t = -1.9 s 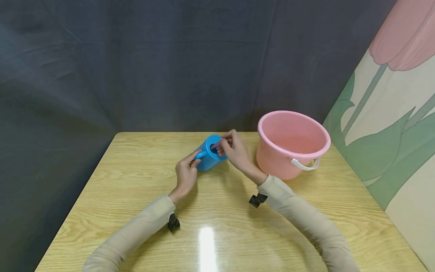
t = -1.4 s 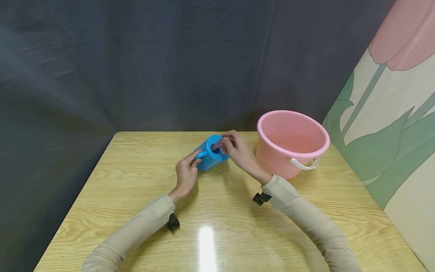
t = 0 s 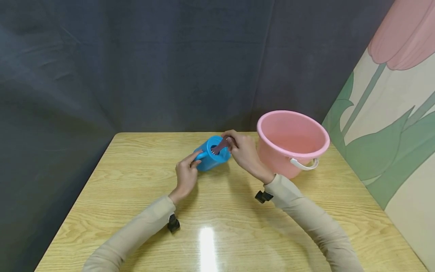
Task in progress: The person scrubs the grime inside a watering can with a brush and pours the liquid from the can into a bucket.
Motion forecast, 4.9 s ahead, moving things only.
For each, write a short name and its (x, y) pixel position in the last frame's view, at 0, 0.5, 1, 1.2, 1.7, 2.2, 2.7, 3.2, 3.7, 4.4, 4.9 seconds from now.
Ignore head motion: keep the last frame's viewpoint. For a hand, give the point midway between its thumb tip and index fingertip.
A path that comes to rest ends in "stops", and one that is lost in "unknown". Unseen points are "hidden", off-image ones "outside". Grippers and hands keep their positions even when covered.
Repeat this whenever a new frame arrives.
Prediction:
right hand: (229, 137) (226, 147) (233, 141) (231, 145) (230, 144) (231, 147) (230, 142) (233, 144) (223, 144) (229, 148) (225, 143)

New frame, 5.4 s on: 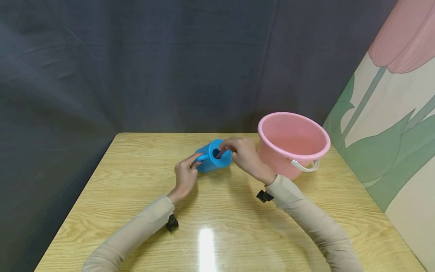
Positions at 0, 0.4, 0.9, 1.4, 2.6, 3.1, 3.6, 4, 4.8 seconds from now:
right hand: (233, 148) (228, 151) (229, 148) (227, 151) (225, 153) (227, 150) (226, 148) (224, 149) (222, 147)

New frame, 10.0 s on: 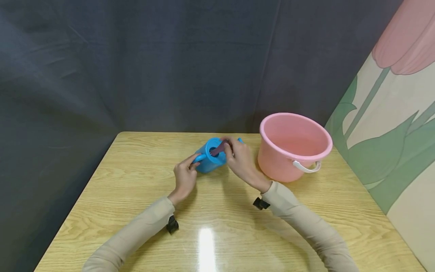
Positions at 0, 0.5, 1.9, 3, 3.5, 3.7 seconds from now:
right hand: (228, 141) (224, 144) (235, 139) (234, 144) (235, 151) (230, 152)

